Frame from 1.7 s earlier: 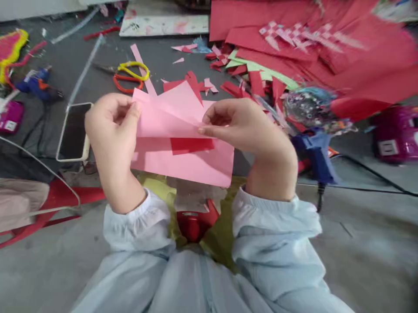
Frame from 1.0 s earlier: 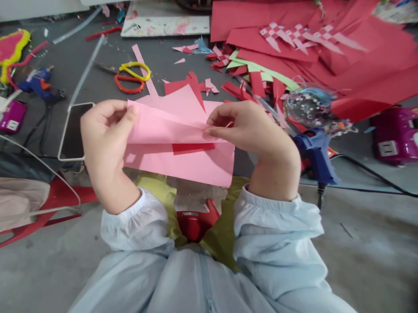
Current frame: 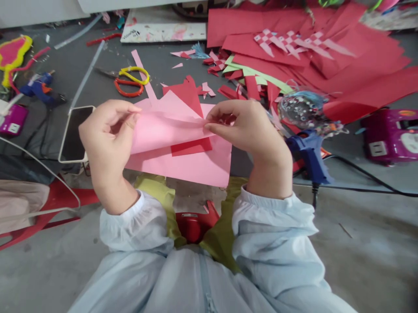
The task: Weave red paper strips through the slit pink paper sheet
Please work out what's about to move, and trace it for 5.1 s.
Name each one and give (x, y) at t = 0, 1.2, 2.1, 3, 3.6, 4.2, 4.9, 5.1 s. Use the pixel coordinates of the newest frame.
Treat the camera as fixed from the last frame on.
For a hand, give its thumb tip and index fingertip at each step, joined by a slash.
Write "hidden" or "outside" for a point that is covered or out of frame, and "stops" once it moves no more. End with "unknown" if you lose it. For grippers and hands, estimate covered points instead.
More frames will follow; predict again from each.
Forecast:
left hand: (136, 119)/(142, 111) (141, 126)/(159, 120) (157, 131)/(174, 124) (168, 129)/(163, 129) (175, 128)/(166, 133) (158, 116)/(147, 119) (139, 110)/(130, 115) (135, 110)/(129, 115)
right hand: (207, 128)/(209, 130) (193, 125)/(180, 131) (172, 140)/(172, 142) (173, 135)/(176, 143) (170, 134)/(174, 142) (200, 124)/(193, 129) (219, 121)/(212, 125) (225, 120)/(214, 126)

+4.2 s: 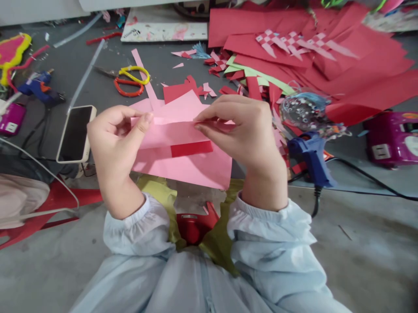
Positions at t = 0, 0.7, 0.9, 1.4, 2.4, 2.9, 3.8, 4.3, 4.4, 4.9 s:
pink paper sheet with a creased edge: (170, 124) (169, 124) (169, 124) (166, 121) (161, 122) (168, 126) stops
left hand: (158, 117)/(147, 119) (139, 110)/(130, 115) (135, 110)/(129, 115) (132, 111)/(124, 115) (119, 109)/(107, 115) (153, 131)/(137, 125) (163, 131)/(150, 127) (163, 130)/(149, 124) (160, 131)/(149, 126) (167, 143)/(170, 142)
right hand: (201, 125)/(194, 129) (220, 122)/(213, 126) (226, 121)/(216, 127) (216, 124)/(217, 128) (215, 121)/(219, 120) (192, 138)/(195, 143) (180, 143)/(181, 149) (180, 140)/(180, 147) (181, 140)/(181, 147) (174, 144)/(175, 150)

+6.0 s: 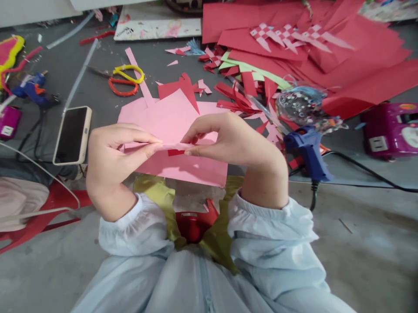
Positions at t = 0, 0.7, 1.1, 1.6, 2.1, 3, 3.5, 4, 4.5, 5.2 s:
pink paper sheet with a creased edge: (168, 127) (168, 127) (167, 127) (167, 125) (171, 119) (169, 107) (171, 101) (169, 103) (162, 105) (163, 111)
left hand: (161, 147)/(162, 145) (157, 144)/(160, 142) (160, 142)/(160, 143) (162, 145)/(160, 149) (144, 128)/(143, 128) (156, 134)/(161, 134) (160, 138)/(163, 141) (162, 142)/(165, 142) (175, 125)/(172, 127) (174, 129)/(172, 140)
right hand: (187, 152)/(186, 150) (182, 146)/(185, 149) (175, 144)/(178, 150) (171, 145)/(171, 146) (212, 103)/(212, 123) (187, 95)/(193, 117) (191, 95)/(194, 117) (185, 104)/(196, 117) (174, 117)/(186, 127) (178, 113)/(186, 123)

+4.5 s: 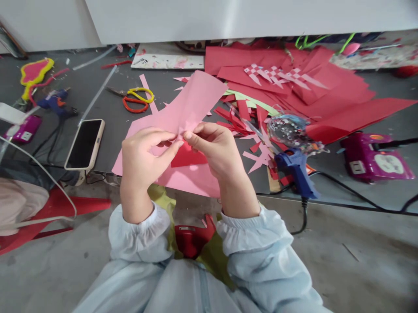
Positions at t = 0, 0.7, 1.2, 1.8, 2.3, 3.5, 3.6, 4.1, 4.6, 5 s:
pink paper sheet with a creased edge: (171, 123) (171, 129) (171, 133) (170, 137) (170, 148) (169, 158) (169, 160) (167, 164) (167, 167) (167, 170)
left hand: (181, 140)/(178, 142) (180, 144)/(177, 153) (181, 148)/(174, 163) (182, 150)/(174, 164) (184, 150)/(174, 163) (181, 150)/(170, 164) (182, 148)/(170, 162) (186, 149)/(170, 165) (183, 147)/(167, 163) (185, 150)/(171, 165)
right hand: (181, 134)/(190, 143) (184, 132)/(190, 139) (183, 134)/(188, 139) (184, 132)/(189, 137) (181, 137)/(189, 140) (182, 141)/(187, 140) (182, 142)/(186, 142) (183, 141)/(189, 144) (182, 142)/(187, 138) (182, 145)/(183, 139)

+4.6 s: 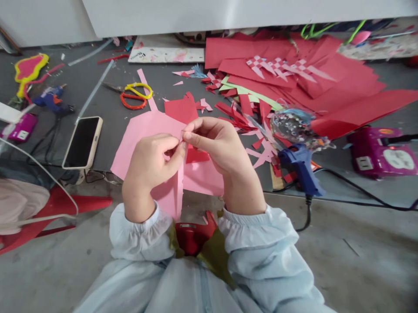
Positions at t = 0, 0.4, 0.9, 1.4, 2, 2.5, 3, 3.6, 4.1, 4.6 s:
pink paper sheet with a creased edge: (167, 165) (167, 169) (167, 169) (170, 143) (178, 141) (179, 141) (184, 142) (181, 169) (186, 167) (186, 165)
left hand: (183, 144)/(166, 161) (185, 147)/(170, 163) (183, 149)/(173, 164) (183, 156)/(174, 167) (182, 171)/(166, 177) (181, 177)/(164, 182) (202, 171)/(188, 180) (204, 129)/(207, 124) (210, 129)/(205, 135) (204, 126)/(200, 136)
right hand: (182, 139)/(187, 135) (182, 142)/(183, 136) (181, 144)/(184, 141) (194, 117)/(197, 122) (216, 101)/(217, 109) (215, 102)/(225, 104) (211, 120)/(219, 106) (206, 150)/(208, 135) (212, 131)/(214, 131) (207, 128)/(210, 132)

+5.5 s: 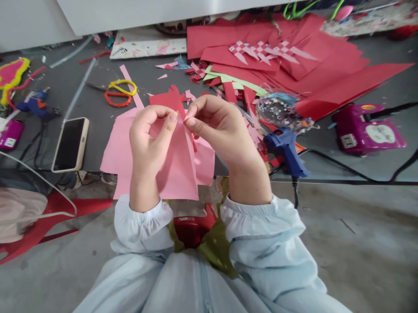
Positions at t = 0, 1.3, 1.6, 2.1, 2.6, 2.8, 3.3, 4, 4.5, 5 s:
pink paper sheet with a creased edge: (167, 158) (165, 156) (163, 157) (162, 155) stops
left hand: (174, 114)/(175, 122) (167, 108)/(167, 117) (163, 109)/(163, 116) (161, 110)/(158, 113) (162, 109)/(159, 114) (159, 108)/(157, 114) (156, 106)/(156, 113) (154, 107)/(154, 112) (149, 107)/(151, 113) (148, 106)/(149, 112)
right hand: (181, 121)/(189, 121) (176, 135)/(185, 130) (177, 138)/(183, 130) (172, 137)/(181, 133) (172, 134)/(181, 131) (172, 131)/(182, 130) (170, 139)/(179, 134) (171, 139)/(179, 134) (171, 140)/(181, 137) (174, 136)/(181, 137)

